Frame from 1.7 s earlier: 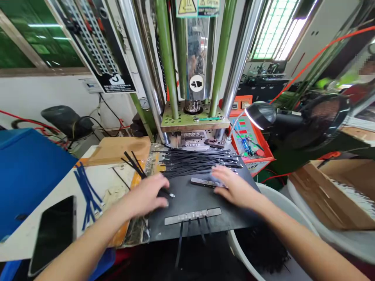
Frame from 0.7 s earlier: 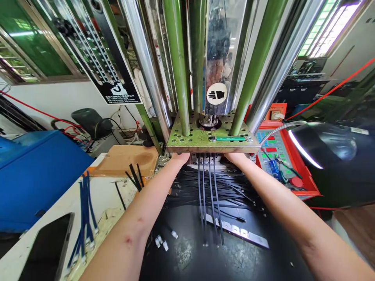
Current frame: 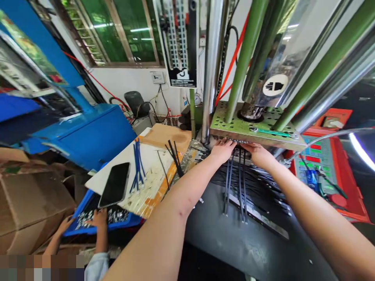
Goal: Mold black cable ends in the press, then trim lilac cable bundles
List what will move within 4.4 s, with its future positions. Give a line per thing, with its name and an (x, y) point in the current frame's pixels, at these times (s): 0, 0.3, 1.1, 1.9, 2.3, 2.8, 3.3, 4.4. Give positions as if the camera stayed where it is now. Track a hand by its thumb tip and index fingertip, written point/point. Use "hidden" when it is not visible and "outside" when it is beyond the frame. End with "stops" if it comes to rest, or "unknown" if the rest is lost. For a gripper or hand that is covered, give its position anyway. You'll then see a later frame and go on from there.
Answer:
slotted metal jig bar: (237, 144) (238, 153) stops
slotted metal jig bar: (258, 216) (258, 216) (258, 216) (244, 211) (207, 237) (213, 242) stops
bunch of black cables: (176, 160) (176, 160) (176, 160) (176, 160) (176, 160) (176, 160) (176, 160) (176, 170)
left hand: (229, 148)/(236, 143) (190, 253)/(207, 256) (181, 231)/(180, 245) (165, 223)/(179, 213) (164, 230)/(170, 212) (120, 247)/(131, 236) (172, 211)/(172, 211) (187, 198)/(188, 200)
right hand: (250, 154)/(240, 145) outside unknown

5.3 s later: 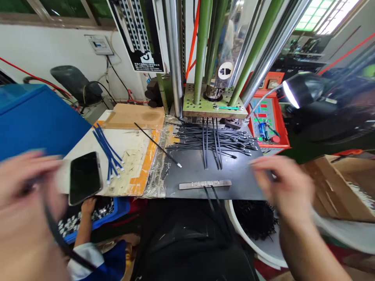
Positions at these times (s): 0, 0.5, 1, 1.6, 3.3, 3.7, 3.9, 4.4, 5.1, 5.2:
slotted metal jig bar: (210, 120) (210, 120) (210, 120) (210, 120) (208, 118) (211, 127) (217, 152) (227, 162) (223, 159) (223, 159)
bunch of black cables: (212, 145) (212, 145) (212, 145) (212, 145) (207, 150) (208, 157) (212, 179) (218, 185) (217, 143) (216, 139)
bunch of black cables: (216, 205) (213, 205) (204, 201) stops
right hand: (243, 179)/(236, 181) (218, 185)/(216, 192) (256, 202)/(254, 183) (260, 237)/(259, 241) (220, 103)/(214, 102) (228, 135)/(223, 128) (238, 162)/(229, 159) (280, 150)/(275, 139) (238, 136)/(234, 134) (235, 138)/(235, 135)

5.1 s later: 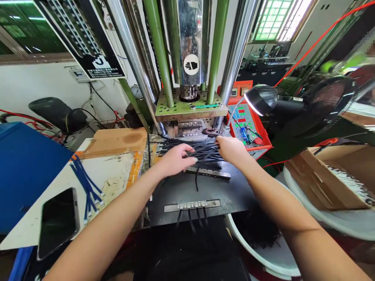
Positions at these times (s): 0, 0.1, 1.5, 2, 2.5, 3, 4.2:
slotted metal jig bar: (192, 205) (192, 205) (189, 131) (190, 129) (191, 125) (189, 131) (189, 131)
bunch of black cables: (193, 220) (193, 220) (192, 164) (193, 165) (195, 157) (194, 160) (194, 160)
left hand: (194, 160)/(193, 153) (187, 155)/(185, 146) unknown
right hand: (218, 147)/(215, 145) (216, 149)/(216, 145) (203, 119)/(199, 118) (195, 128)/(194, 124) unknown

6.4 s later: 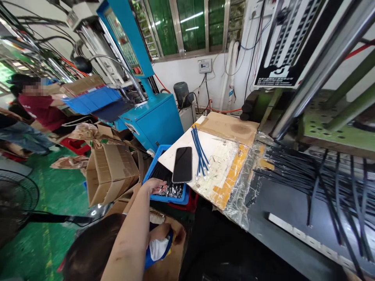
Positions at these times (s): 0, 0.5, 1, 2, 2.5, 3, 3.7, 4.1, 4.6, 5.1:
slotted metal jig bar: hidden (326, 243) (326, 243) (326, 243) (326, 243) (362, 262) (349, 259) (340, 258) (327, 245) (327, 246)
bunch of black cables: (163, 188) (171, 202) (219, 176) hidden hidden outside outside outside (321, 276) outside
left hand: (169, 182)/(166, 183) (171, 196)/(170, 194) (243, 207)/(233, 197) unknown

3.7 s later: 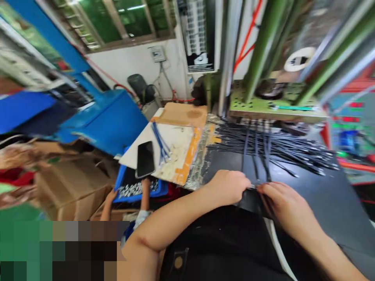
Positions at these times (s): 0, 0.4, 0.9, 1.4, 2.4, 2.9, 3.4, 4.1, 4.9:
slotted metal jig bar: (253, 187) (250, 189) (246, 184) (247, 185) (244, 185) (244, 185) (244, 185) (244, 185) (248, 185)
slotted metal jig bar: (259, 125) (259, 125) (259, 125) (259, 125) (256, 110) (276, 106) (323, 166) (294, 167) (307, 182)
bunch of black cables: (258, 155) (258, 155) (258, 155) (258, 155) (245, 151) (251, 129) (282, 171) (258, 186) hidden
bunch of black cables: (258, 205) (245, 207) (241, 204) (246, 205) (243, 196) (243, 196) (243, 196) (243, 196) (243, 199)
left hand: (240, 188)/(245, 191) (229, 184)/(237, 186) (229, 181)/(239, 182) (229, 182)/(240, 177) unknown

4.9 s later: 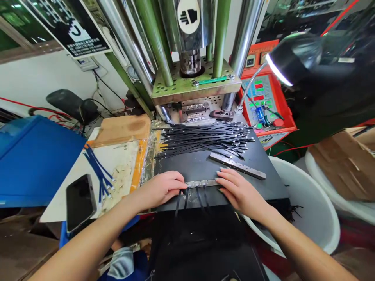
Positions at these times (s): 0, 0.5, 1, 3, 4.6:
slotted metal jig bar: (201, 183) (200, 181) (200, 185) (196, 117) hidden
bunch of black cables: (195, 203) (197, 204) (200, 204) (199, 151) hidden
right hand: (224, 191)/(216, 185) (220, 186)/(216, 179) (224, 187)/(217, 182) (197, 114)/(197, 109) unknown

